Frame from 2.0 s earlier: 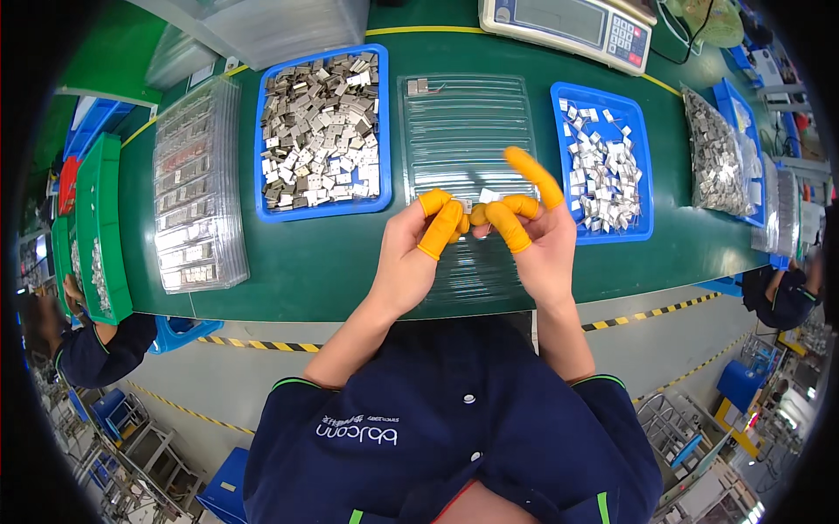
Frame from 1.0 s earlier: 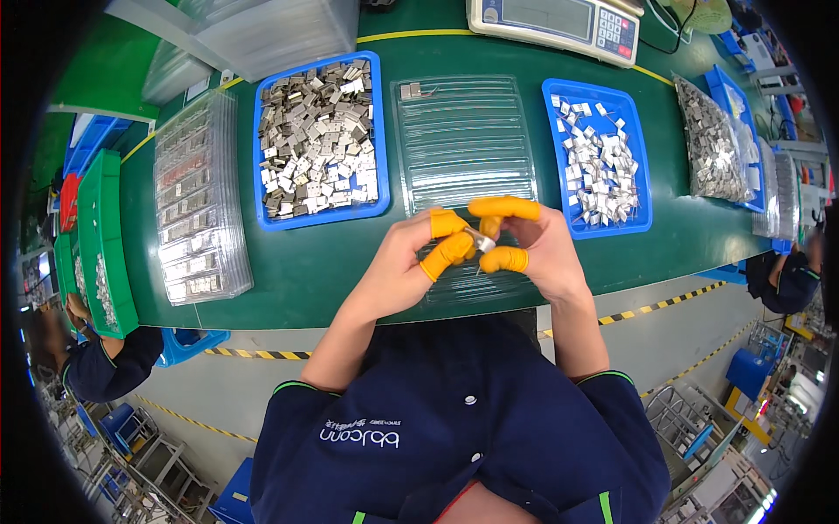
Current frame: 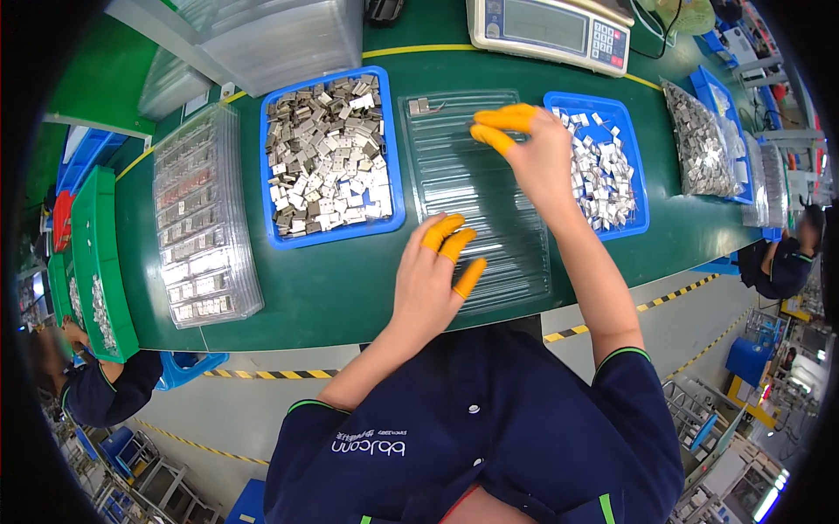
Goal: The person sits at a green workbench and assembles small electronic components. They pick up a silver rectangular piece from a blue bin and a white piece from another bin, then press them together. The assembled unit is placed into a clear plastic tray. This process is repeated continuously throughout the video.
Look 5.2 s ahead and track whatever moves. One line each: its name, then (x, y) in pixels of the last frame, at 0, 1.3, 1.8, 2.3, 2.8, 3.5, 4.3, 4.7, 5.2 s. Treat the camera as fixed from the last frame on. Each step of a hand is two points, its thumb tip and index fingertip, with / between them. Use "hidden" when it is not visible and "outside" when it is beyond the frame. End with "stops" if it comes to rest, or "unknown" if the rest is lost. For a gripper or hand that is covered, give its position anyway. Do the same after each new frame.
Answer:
silver rectangular shell: (472, 127) (434, 108) stops
silver rectangular shell: hidden hidden hidden hidden hidden (328, 141) (440, 201) (485, 212) (484, 219)
small white insert: hidden hidden hidden hidden hidden (612, 136) (491, 209) (492, 208) (492, 216)
left hand: (476, 263)/(469, 232) (473, 276)/(469, 246) (472, 275)/(471, 246) (459, 269)/(456, 240) (359, 164)/(347, 147) (318, 141)/(316, 134) (439, 208)/(431, 187) (472, 231)/(469, 205) (471, 229)/(464, 207)
right hand: (480, 133)/(483, 120) (450, 118)/(448, 105) (588, 183)/(602, 161) (561, 220)/(573, 204) (583, 163)/(591, 144) (613, 151)/(616, 139) (494, 217)/(494, 195) (499, 220)/(499, 200) (503, 226)/(502, 207)

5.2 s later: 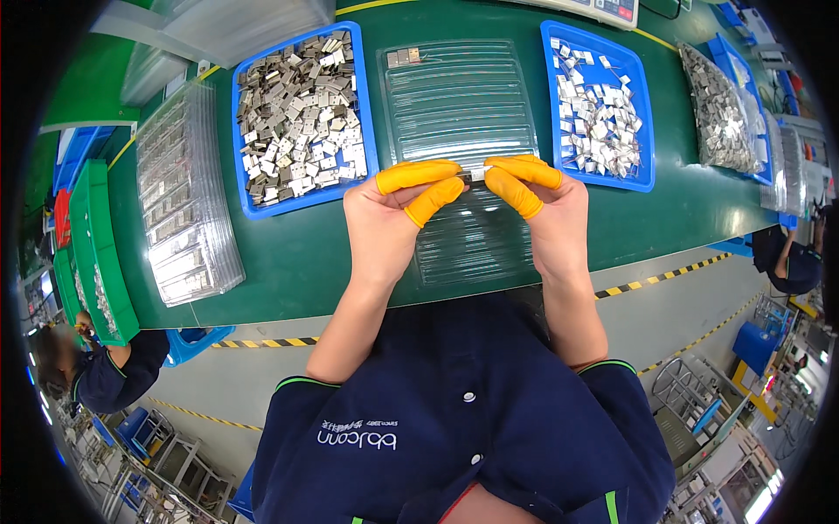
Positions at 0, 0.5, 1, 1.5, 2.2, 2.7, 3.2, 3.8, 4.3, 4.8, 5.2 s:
blue bin of white pieces: (598, 107) (598, 107) (598, 107) (598, 107) (598, 107) (603, 106) (627, 105) stops
silver rectangular shell: (465, 176) (466, 179) (472, 219) (427, 56) stops
small white insert: (478, 173) (479, 177) (477, 218) hidden hidden hidden hidden hidden hidden hidden hidden
left hand: (454, 188)/(446, 163) (455, 189)/(450, 166) (452, 217)/(455, 196) (453, 219)/(450, 185) (461, 235)/(458, 206) (407, 195)/(386, 154) (400, 190)/(375, 149) (451, 200)/(433, 153) (342, 127)/(320, 117) (340, 120)/(333, 111) (477, 186)/(476, 180)
right hand: (490, 185)/(490, 163) (489, 189)/(489, 164) (472, 228)/(464, 200) (447, 64)/(456, 50) (439, 63)/(447, 53) (553, 115)/(555, 87) (589, 109)/(593, 81) (606, 112)/(614, 100) (620, 107)/(627, 101) (610, 105)/(621, 105) (601, 126)/(611, 112)

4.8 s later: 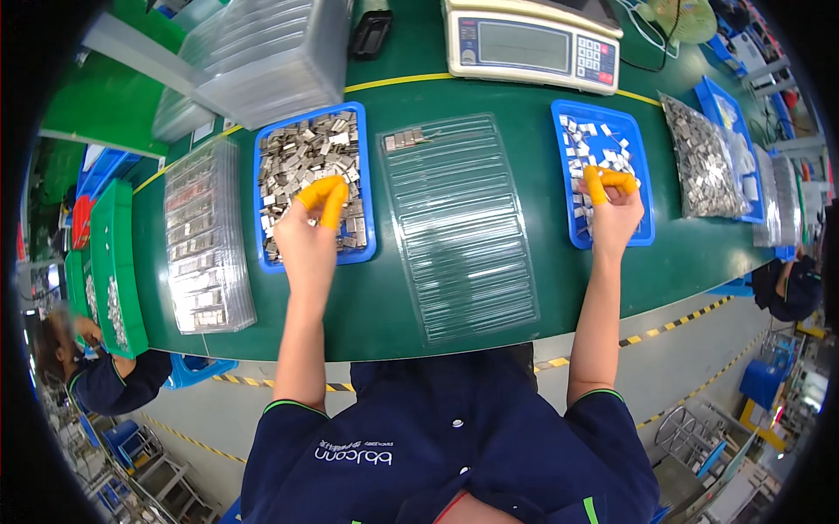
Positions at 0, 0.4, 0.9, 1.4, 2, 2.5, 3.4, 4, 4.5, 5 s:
silver rectangular shell: hidden hidden (447, 227) (457, 236) (481, 245) (490, 248) (445, 233) (433, 144) stops
small white insert: hidden hidden (532, 209) (477, 235) (492, 244) (496, 247) hidden hidden hidden hidden
left hand: (344, 196)/(339, 187) (462, 257)/(461, 251) (436, 230)/(437, 219) (443, 239)/(444, 223) (468, 249)/(466, 231) (478, 258)/(476, 238) (441, 259)/(426, 218) (466, 310)/(461, 265) (464, 310)/(452, 265) (406, 266)/(404, 241)
right hand: (588, 173)/(599, 171) (579, 194)/(589, 179) (534, 223)/(541, 203) (480, 251)/(487, 226) (500, 253)/(507, 234) (502, 260)/(507, 240) (458, 243)/(454, 226) (451, 152)/(448, 140) (470, 139)/(471, 126) (592, 182)/(602, 171)

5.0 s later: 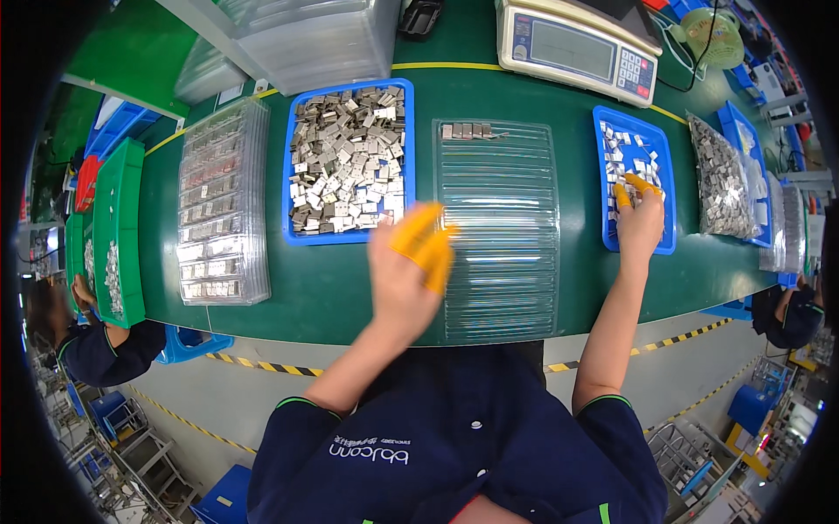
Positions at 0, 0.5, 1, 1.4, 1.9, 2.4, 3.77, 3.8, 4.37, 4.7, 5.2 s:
silver rectangular shell: hidden hidden (437, 187) (498, 217) (503, 217) (511, 227) (508, 269) (505, 273) (503, 136) (492, 132) (492, 130)
small white insert: hidden hidden (639, 174) (547, 213) (508, 229) (522, 221) (511, 266) (508, 270) hidden hidden hidden
left hand: (443, 250)/(445, 224) (370, 180)/(362, 167) (431, 197)/(429, 174) (487, 227)/(487, 201) (492, 230)/(494, 208) (499, 242)/(498, 218) (494, 271)/(502, 253) (491, 272)/(499, 255) (485, 257)/(481, 215) (479, 278)/(487, 256) (424, 237)/(431, 216)
right hand: (621, 189)/(631, 180) (624, 184)/(634, 182) (636, 182)/(647, 174) (550, 220)/(560, 204) (509, 243)/(517, 222) (529, 232)/(535, 211) (510, 282)/(504, 256) (508, 282)/(501, 257) (510, 156)/(514, 144) (514, 141)/(517, 131) (510, 143)/(510, 129)

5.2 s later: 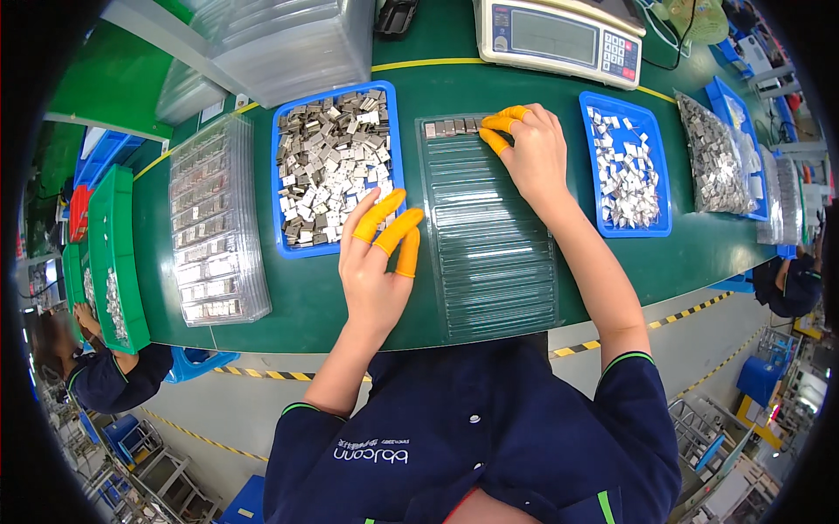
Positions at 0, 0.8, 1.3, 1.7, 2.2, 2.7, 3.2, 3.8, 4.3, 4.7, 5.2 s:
silver rectangular shell: hidden hidden hidden hidden hidden (473, 206) (487, 216) (519, 246) (540, 266) (497, 117) (490, 134)
small white insert: hidden hidden hidden (631, 160) (620, 159) (490, 204) (496, 217) (525, 247) (542, 264) hidden hidden
left hand: (418, 239)/(423, 218) (505, 316)/(513, 288) (351, 180)/(336, 164) (353, 174)/(335, 164) (350, 172)/(338, 162) (463, 220)/(465, 192) (472, 232)/(474, 207) (498, 260)/(507, 236) (518, 267)/(523, 237) (502, 175)/(479, 124) (503, 185)/(479, 136)
right hand: (497, 136)/(497, 122) (613, 175)/(623, 158) (618, 175)/(624, 169) (636, 173)/(641, 159) (624, 176)/(630, 160) (504, 214)/(506, 191) (509, 228)/(514, 201) (524, 266)/(526, 234) (533, 271)/(529, 241) (515, 124)/(514, 110) (508, 142)/(504, 131)

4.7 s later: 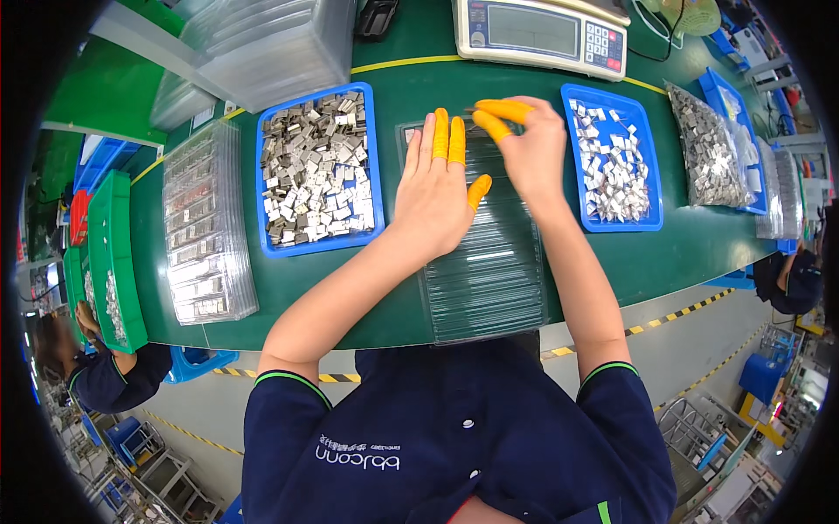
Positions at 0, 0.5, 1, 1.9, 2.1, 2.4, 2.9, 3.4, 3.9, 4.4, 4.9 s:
silver rectangular shell: (471, 113) (469, 130) stops
silver rectangular shell: hidden hidden hidden hidden hidden hidden hidden hidden (321, 168) (469, 202) (476, 219)
small white insert: hidden hidden hidden hidden hidden hidden hidden hidden (633, 163) (494, 206) (485, 226)
left hand: (481, 172)/(456, 120) (484, 182)/(458, 133) (484, 183)/(457, 132) (263, 443)/(246, 350) (218, 451)/(234, 419) (269, 514)/(270, 520) (335, 244)/(315, 222) (300, 180)/(283, 172) (323, 182)/(312, 172) (453, 204)/(457, 185) (462, 225)/(462, 207)
right hand: (493, 119)/(491, 105) (489, 138)/(484, 128) (486, 141)/(480, 131) (563, 133)/(559, 116) (595, 178)/(598, 160) (601, 189)/(609, 170) (600, 184)/(607, 165) (605, 177)/(613, 166) (631, 169)/(641, 158) (506, 214)/(509, 187) (490, 242)/(489, 215)

